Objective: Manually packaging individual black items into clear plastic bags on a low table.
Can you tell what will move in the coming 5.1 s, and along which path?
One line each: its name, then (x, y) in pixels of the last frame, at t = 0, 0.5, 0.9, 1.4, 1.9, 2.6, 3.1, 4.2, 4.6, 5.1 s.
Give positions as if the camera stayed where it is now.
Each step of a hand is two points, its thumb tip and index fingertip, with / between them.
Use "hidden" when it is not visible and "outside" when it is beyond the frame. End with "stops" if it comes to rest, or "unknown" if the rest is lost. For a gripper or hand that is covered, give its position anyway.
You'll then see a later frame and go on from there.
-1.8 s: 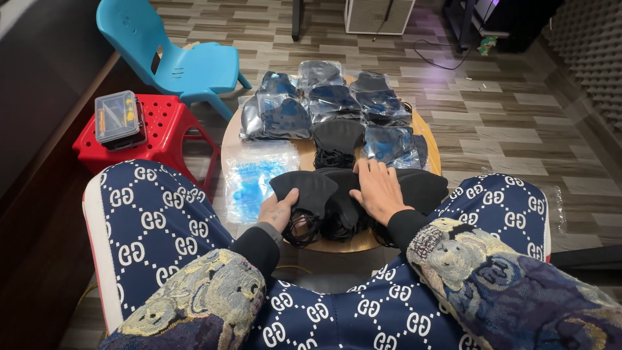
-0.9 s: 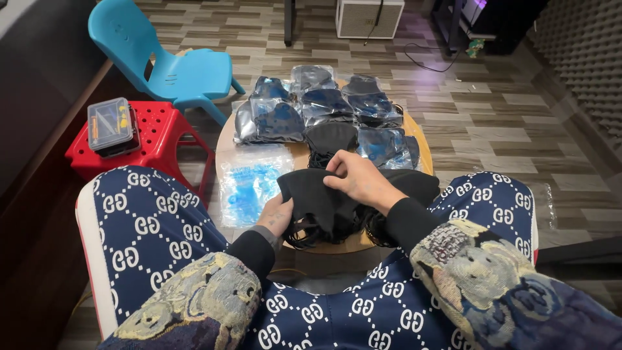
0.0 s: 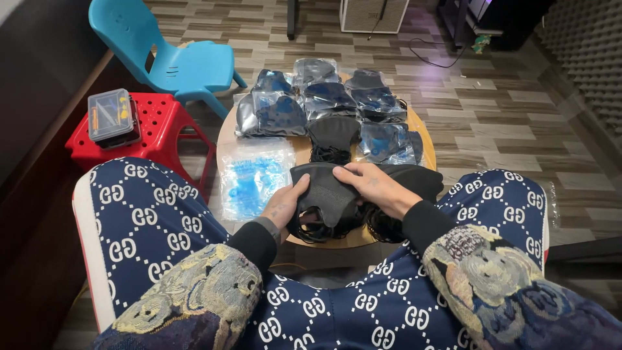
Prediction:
bunch of black face masks: (323, 195) (320, 192) (319, 193) (321, 193) (335, 182) (338, 187) (336, 183) (351, 177) (351, 177) (336, 192)
clear plastic bag: (256, 181) (256, 181) (256, 181) (256, 181) (256, 181) (257, 179) (258, 178) (329, 199) (335, 196) (335, 194)
left hand: (313, 171)/(309, 182) (286, 159)/(299, 154) (295, 163)/(299, 159) (310, 179)/(300, 180) (257, 173)/(244, 175) (236, 179)/(222, 175) (256, 157)/(236, 154) (324, 183)/(318, 167) (316, 178)/(310, 159) (327, 177)/(324, 169)
right hand: (333, 169)/(335, 182) (331, 171)/(330, 188) (327, 171)/(327, 187) (332, 168)/(332, 174) (344, 178)/(348, 178) (346, 181)/(352, 180) (346, 180)/(349, 178) (351, 175)/(356, 173) (352, 178)/(357, 177) (345, 185)/(347, 186)

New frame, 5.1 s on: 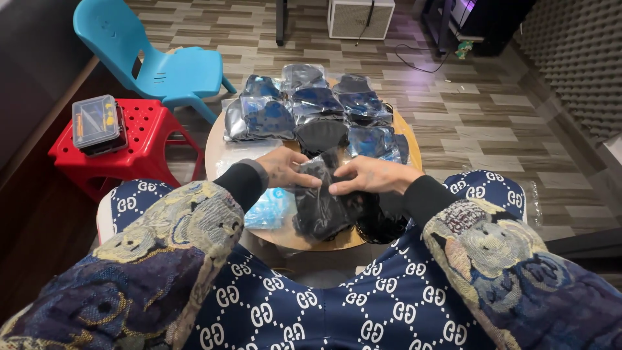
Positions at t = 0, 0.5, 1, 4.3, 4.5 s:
left hand: (316, 183)/(313, 175) (292, 159)/(281, 159) (310, 186)/(299, 182) (307, 207)/(306, 205) (304, 206)/(303, 206)

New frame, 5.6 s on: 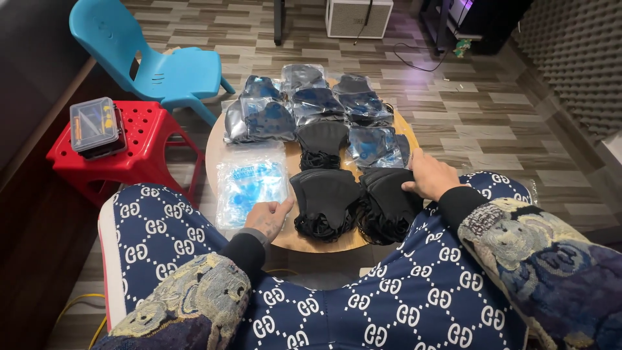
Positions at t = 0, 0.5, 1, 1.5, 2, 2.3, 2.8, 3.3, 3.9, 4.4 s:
black face mask: (391, 189) (396, 188) (325, 189) (299, 197) (301, 199) (300, 199) (295, 196) hidden hidden hidden
black face mask: hidden hidden hidden (391, 190) (391, 190) (392, 190) (342, 209) (312, 201) (314, 203) hidden
left hand: (293, 199)/(281, 224) (292, 199)/(283, 220) (329, 176)/(322, 179) (296, 182)/(288, 193) (299, 184)/(290, 194) (299, 185)/(289, 194) (300, 183)/(290, 194) (307, 184)/(299, 193) (305, 172)/(298, 194) (282, 168)/(298, 170)
right hand: (405, 185)/(416, 169) (402, 173)/(406, 168) (332, 173)/(338, 179) (394, 186)/(401, 166) (400, 186)/(408, 174) (401, 181)/(405, 176) (350, 187)/(346, 191) (319, 188)/(324, 187) (323, 184)/(323, 189) (325, 182)/(320, 195)

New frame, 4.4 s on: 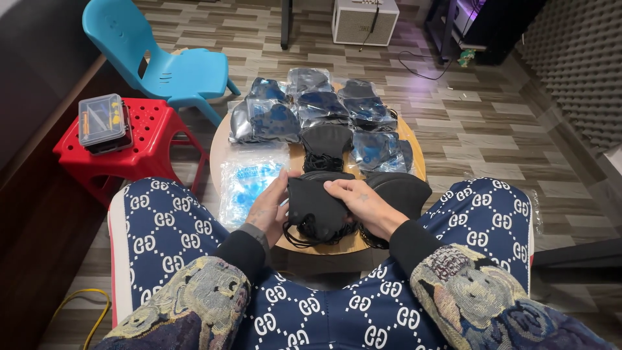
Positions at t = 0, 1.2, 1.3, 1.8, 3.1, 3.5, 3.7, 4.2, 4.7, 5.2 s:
bunch of black face masks: (318, 204) (298, 209) (298, 209) (298, 208) (307, 209) (313, 209) (315, 210) (318, 202) (319, 204) (300, 208)
black face mask: (398, 192) (398, 192) (398, 192) (390, 192) (313, 202) (315, 204) hidden hidden hidden hidden
left hand: (285, 169)/(301, 171) (288, 194)/(285, 208) (289, 195)/(286, 209) (291, 194)/(286, 208) (308, 186)/(308, 200) (288, 164)/(295, 186) (299, 183)/(294, 198) (287, 172)/(300, 167) (305, 176)/(307, 184) (291, 195)/(286, 206)
right hand: (327, 184)/(322, 196) (393, 200)/(402, 176) (395, 198)/(404, 176) (403, 187)/(407, 175) (323, 186)/(324, 184) (327, 189)/(329, 186) (328, 186)/(330, 189) (332, 187)/(327, 200) (328, 186)/(327, 196) (383, 182)/(387, 176)

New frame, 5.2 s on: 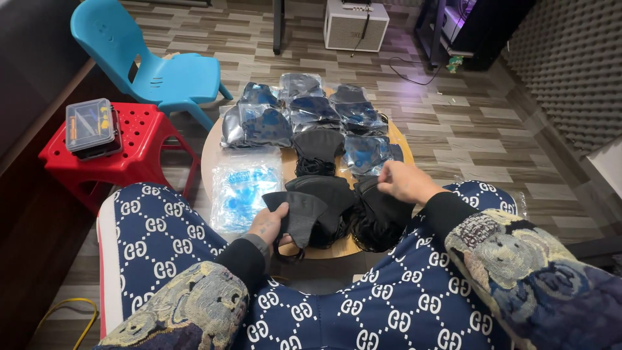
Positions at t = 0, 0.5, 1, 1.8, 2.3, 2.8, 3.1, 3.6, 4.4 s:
bunch of black face masks: (296, 213) (302, 215) (304, 214) (304, 216) (313, 213) (316, 206) (316, 210) (316, 212) (299, 209)
black face mask: (382, 198) (382, 198) (385, 198) (308, 211) (314, 209) hidden hidden hidden hidden
left hand: (287, 200)/(282, 211) (295, 202)/(288, 214) (297, 201)/(289, 213) (302, 204)/(300, 209) (295, 179)/(295, 200) (282, 178)/(298, 175) (284, 179)/(298, 176) (310, 193)/(306, 203) (291, 198)/(285, 209)
right hand: (378, 188)/(382, 181) (389, 202)/(399, 181) (391, 184)/(395, 178) (318, 195)/(321, 192) (323, 192)/(328, 190) (328, 189)/(328, 205) (324, 186)/(322, 203) (321, 184)/(324, 196) (391, 201)/(401, 178)

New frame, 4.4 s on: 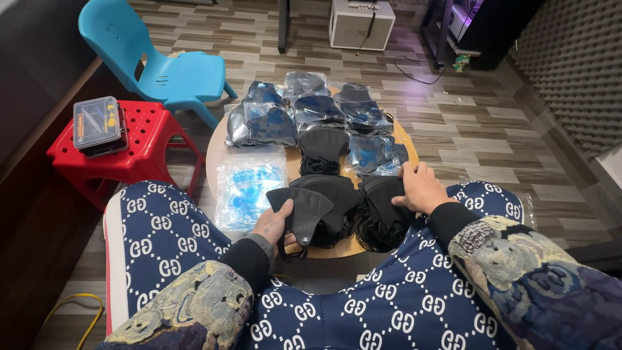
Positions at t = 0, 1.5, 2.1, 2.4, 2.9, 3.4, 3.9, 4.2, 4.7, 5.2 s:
bunch of black face masks: (301, 209) (307, 212) (314, 209) (316, 206) (316, 207) (300, 201) (300, 201) (300, 201) (299, 201) (304, 207)
black face mask: (385, 196) (314, 206) (317, 205) hidden hidden hidden hidden hidden hidden hidden
black face mask: hidden hidden hidden (393, 197) (393, 197) (393, 197) (393, 197) (390, 196) (387, 188) (312, 200)
left hand: (293, 197)/(287, 209) (310, 194)/(305, 205) (286, 169)/(294, 185) (279, 177)/(297, 172) (310, 191)/(307, 202) (290, 191)/(286, 203) (291, 190)/(286, 203) (290, 191)/(285, 203) (290, 191)/(285, 203) (304, 195)/(297, 205)
right hand: (393, 202)/(403, 179) (324, 194)/(331, 189) (328, 187)/(330, 200) (325, 186)/(326, 201) (328, 184)/(328, 194) (397, 195)/(405, 179) (399, 198)/(412, 179) (403, 188)/(410, 180) (394, 171)/(389, 172) (323, 187)/(327, 179)

